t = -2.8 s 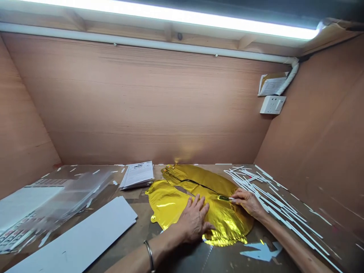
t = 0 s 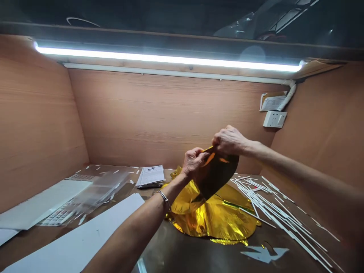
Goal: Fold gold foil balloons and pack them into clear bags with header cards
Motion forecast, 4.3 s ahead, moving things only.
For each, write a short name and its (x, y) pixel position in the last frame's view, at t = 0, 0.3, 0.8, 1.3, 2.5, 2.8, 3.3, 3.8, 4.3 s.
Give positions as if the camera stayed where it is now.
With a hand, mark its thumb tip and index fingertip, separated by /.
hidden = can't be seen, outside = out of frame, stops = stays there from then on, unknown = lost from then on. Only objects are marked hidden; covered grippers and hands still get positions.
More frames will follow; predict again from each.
gold foil balloon: (212, 176) (195, 158) (200, 211) (202, 258) outside outside (207, 271) (208, 263) (214, 260)
left hand: (208, 155)/(208, 157) (188, 155)/(189, 154) (152, 183)/(157, 186) (153, 200)/(157, 204) unknown

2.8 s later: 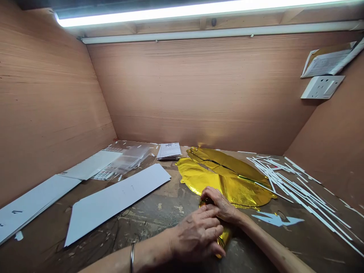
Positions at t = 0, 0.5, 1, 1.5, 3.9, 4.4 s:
gold foil balloon: (222, 234) (220, 220) (220, 217) (226, 215) hidden (205, 219)
white printed header card: hidden hidden hidden hidden (173, 209) (182, 206)
left hand: (227, 262)/(219, 242) (220, 271)/(219, 232) (209, 210)/(212, 205) (215, 218)/(214, 215) (159, 221)/(168, 214) (157, 183)/(151, 179)
right hand: (204, 204)/(203, 201) (229, 258)/(216, 248) (228, 222)/(231, 219) (232, 219)/(232, 211) unknown

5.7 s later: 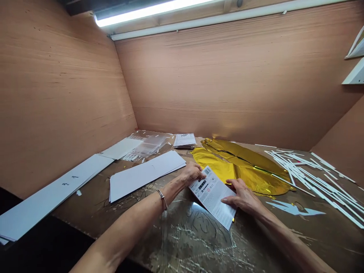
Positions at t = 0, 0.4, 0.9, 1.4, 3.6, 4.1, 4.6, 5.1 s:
white printed header card: (214, 196) (232, 185) (235, 191) (234, 191) (231, 218) (226, 207) (226, 200) (225, 194)
clear plastic bag: (199, 231) (199, 231) (207, 233) (207, 235) (208, 162) (208, 165) (216, 160) (245, 196)
left hand: (205, 177)/(203, 176) (202, 200)/(194, 185) (194, 212)/(188, 189) (192, 205)/(195, 195) (207, 172)/(205, 178) (202, 174)/(203, 183) (215, 181)/(216, 180) (218, 187)/(226, 181)
right hand: (225, 198)/(226, 182) (242, 189)/(237, 187) (245, 193)/(239, 192) (244, 192)/(237, 189) (249, 222)/(241, 219) (237, 203)/(230, 202) (236, 199)/(232, 199) (245, 190)/(238, 185)

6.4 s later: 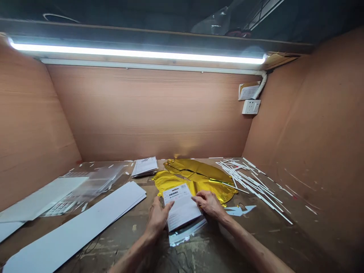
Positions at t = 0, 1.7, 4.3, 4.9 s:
white printed header card: (181, 206) (188, 200) (187, 212) (184, 213)
clear plastic bag: (184, 221) (189, 204) (189, 220) (185, 216)
left hand: (172, 201)/(166, 198) (189, 217)/(189, 222) (193, 225)/(193, 210) (184, 237)/(188, 246)
right hand: (194, 195)/(197, 198) (216, 209)/(218, 216) (270, 255)/(250, 238) (202, 223)/(205, 225)

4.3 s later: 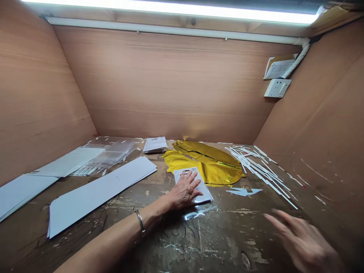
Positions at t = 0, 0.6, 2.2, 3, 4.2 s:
gold foil balloon: (206, 169) (206, 169) (206, 169) (202, 169) (191, 111)
white printed header card: (193, 187) (192, 187) hidden (156, 143) (156, 143)
clear plastic bag: (195, 193) (191, 189) hidden (156, 143) (156, 143)
left hand: (201, 196)/(201, 185) (192, 204)/(195, 211) unknown
right hand: (273, 228)/(256, 213) (209, 196)/(211, 198) (138, 170)/(132, 168) (229, 162)/(228, 165) (198, 44)/(212, 50)

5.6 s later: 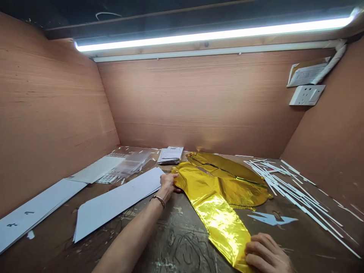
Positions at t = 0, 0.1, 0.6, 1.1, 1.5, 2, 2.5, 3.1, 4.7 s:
gold foil balloon: (215, 215) (214, 212) (224, 224) (214, 213) (207, 211) (206, 215) (206, 206) (209, 208) (217, 206)
left hand: (173, 170)/(173, 170) (178, 167)/(177, 169) (215, 239)/(216, 237) unknown
right hand: (254, 260)/(248, 263) (252, 261)/(247, 265) (254, 260)/(246, 266) (212, 198)/(212, 201) (203, 197)/(204, 200) (202, 193)/(203, 196) (266, 204)/(254, 189) (211, 235)/(206, 232) (223, 210)/(224, 199)

